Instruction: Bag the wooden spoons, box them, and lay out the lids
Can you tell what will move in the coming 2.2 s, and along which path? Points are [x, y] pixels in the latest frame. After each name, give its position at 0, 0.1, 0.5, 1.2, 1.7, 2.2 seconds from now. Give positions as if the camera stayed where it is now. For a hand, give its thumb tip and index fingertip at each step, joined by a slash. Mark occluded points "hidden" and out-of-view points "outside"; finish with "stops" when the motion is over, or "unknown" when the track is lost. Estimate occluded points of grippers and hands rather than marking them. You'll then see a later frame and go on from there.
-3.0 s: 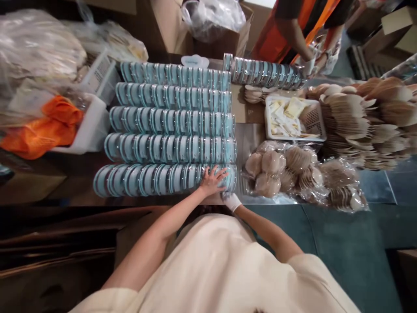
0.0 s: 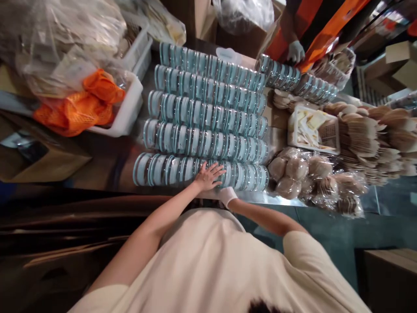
left hand: [221, 182]/[225, 172] [221, 182]/[226, 172] [208, 182]/[213, 171] [208, 181]/[213, 170] [196, 180]/[201, 170] [197, 180]/[202, 170]
right hand: [219, 199]/[220, 196] [218, 201]/[220, 197] [220, 164]/[217, 163] [209, 193]/[212, 193] unknown

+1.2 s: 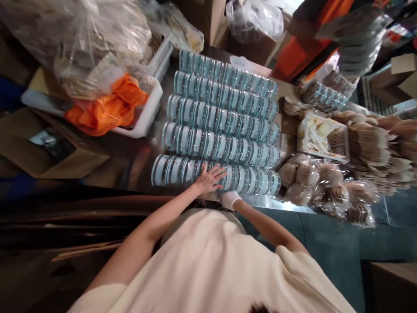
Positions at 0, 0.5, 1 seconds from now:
left hand: [220, 185]/[226, 173] [209, 183]/[214, 173] [210, 183]/[215, 173]

